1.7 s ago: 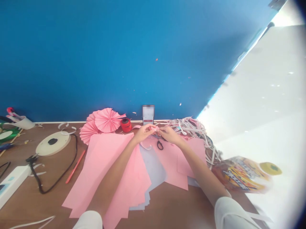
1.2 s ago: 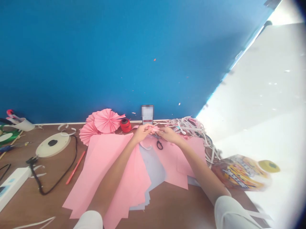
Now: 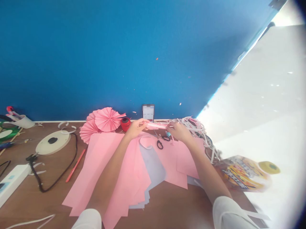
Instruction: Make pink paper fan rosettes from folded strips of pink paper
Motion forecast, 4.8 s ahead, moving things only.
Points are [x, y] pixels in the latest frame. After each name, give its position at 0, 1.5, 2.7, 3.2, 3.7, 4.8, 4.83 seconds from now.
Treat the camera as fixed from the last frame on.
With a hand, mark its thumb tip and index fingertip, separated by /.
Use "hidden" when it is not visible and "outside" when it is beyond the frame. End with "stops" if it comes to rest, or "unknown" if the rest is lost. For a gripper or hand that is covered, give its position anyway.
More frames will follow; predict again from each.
pleated pink paper strip: [156, 126] [156, 128] [157, 133] [156, 132] [155, 134] [151, 133] [151, 132]
left hand: [148, 124]/[149, 123] [147, 126]/[149, 124] [156, 138]/[157, 137] [157, 134]/[155, 139] [155, 137]/[154, 141] [157, 127]/[158, 126] [157, 126]/[158, 125]
right hand: [169, 127]/[168, 128] [167, 129]/[165, 128] [163, 135]/[160, 132] [162, 134]/[160, 133] [161, 136]/[158, 134] [175, 124]/[171, 118] [176, 124]/[173, 119]

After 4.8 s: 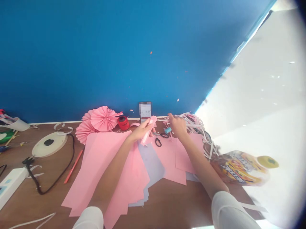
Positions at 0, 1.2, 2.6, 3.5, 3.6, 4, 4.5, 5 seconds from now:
pleated pink paper strip: [149, 130] [151, 133] [159, 128] [155, 137] [154, 136] [152, 134] [151, 138] [149, 139]
left hand: [154, 125]/[156, 123] [156, 129]/[159, 128] [155, 139]/[157, 135] [160, 130]/[164, 132] [160, 128]/[162, 130] [157, 125]/[157, 128] [158, 134]/[160, 129] [156, 135]/[158, 130]
right hand: [174, 121]/[170, 116] [159, 124]/[156, 120] [165, 117]/[165, 114] [159, 124]/[158, 119] [158, 123]/[157, 119] [159, 125]/[154, 119] stops

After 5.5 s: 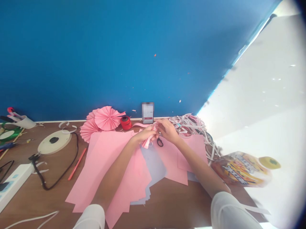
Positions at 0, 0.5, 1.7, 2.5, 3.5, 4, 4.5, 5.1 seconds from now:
left hand: [157, 134]/[158, 132] [156, 135]/[156, 135] [153, 137]/[153, 139] [154, 137]/[154, 136] [153, 137]/[153, 138] [153, 137]/[153, 137] stops
right hand: [159, 127]/[155, 121] [157, 129]/[154, 124] [155, 131]/[149, 125] [155, 131]/[149, 124] [154, 132]/[149, 127] [154, 133]/[149, 126] [154, 132]/[150, 124] [155, 130]/[152, 126]

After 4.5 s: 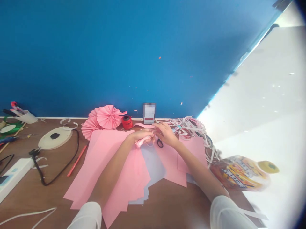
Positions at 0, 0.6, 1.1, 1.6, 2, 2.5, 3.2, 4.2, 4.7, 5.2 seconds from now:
pleated pink paper strip: [145, 139] [144, 138] [145, 138] [145, 139] [146, 139] [151, 140] stops
left hand: [154, 137]/[154, 137] [155, 134]/[155, 135] [154, 134]/[155, 135] [154, 137]/[155, 136] [156, 135]/[155, 134] [158, 137]/[161, 131] stops

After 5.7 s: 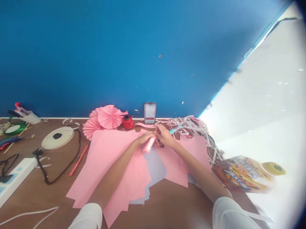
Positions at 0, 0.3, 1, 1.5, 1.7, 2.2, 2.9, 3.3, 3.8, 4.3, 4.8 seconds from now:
pleated pink paper strip: [150, 142] [150, 142] [154, 143] [156, 142] [156, 142] [158, 143] [158, 143] [159, 143] [157, 146] [158, 145] [159, 148]
left hand: [156, 136]/[160, 137] [154, 133]/[157, 137] [156, 135]/[159, 133] [155, 135]/[156, 127] [155, 136]/[155, 127] [156, 136]/[155, 130] [156, 137]/[156, 130] [156, 137]/[157, 130] [157, 139]/[160, 131] [156, 138]/[158, 131] [154, 132]/[157, 132]

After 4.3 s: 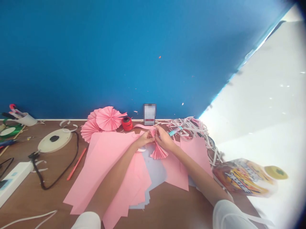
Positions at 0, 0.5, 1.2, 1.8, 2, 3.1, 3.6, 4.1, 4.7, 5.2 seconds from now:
left hand: [155, 140]/[157, 132] [154, 134]/[156, 134] [154, 135]/[158, 134] [153, 133]/[156, 134] [154, 133]/[156, 134] [151, 130]/[153, 134] [153, 132]/[155, 135] [154, 134]/[154, 137] [151, 130]/[152, 132] [153, 133]/[153, 137]

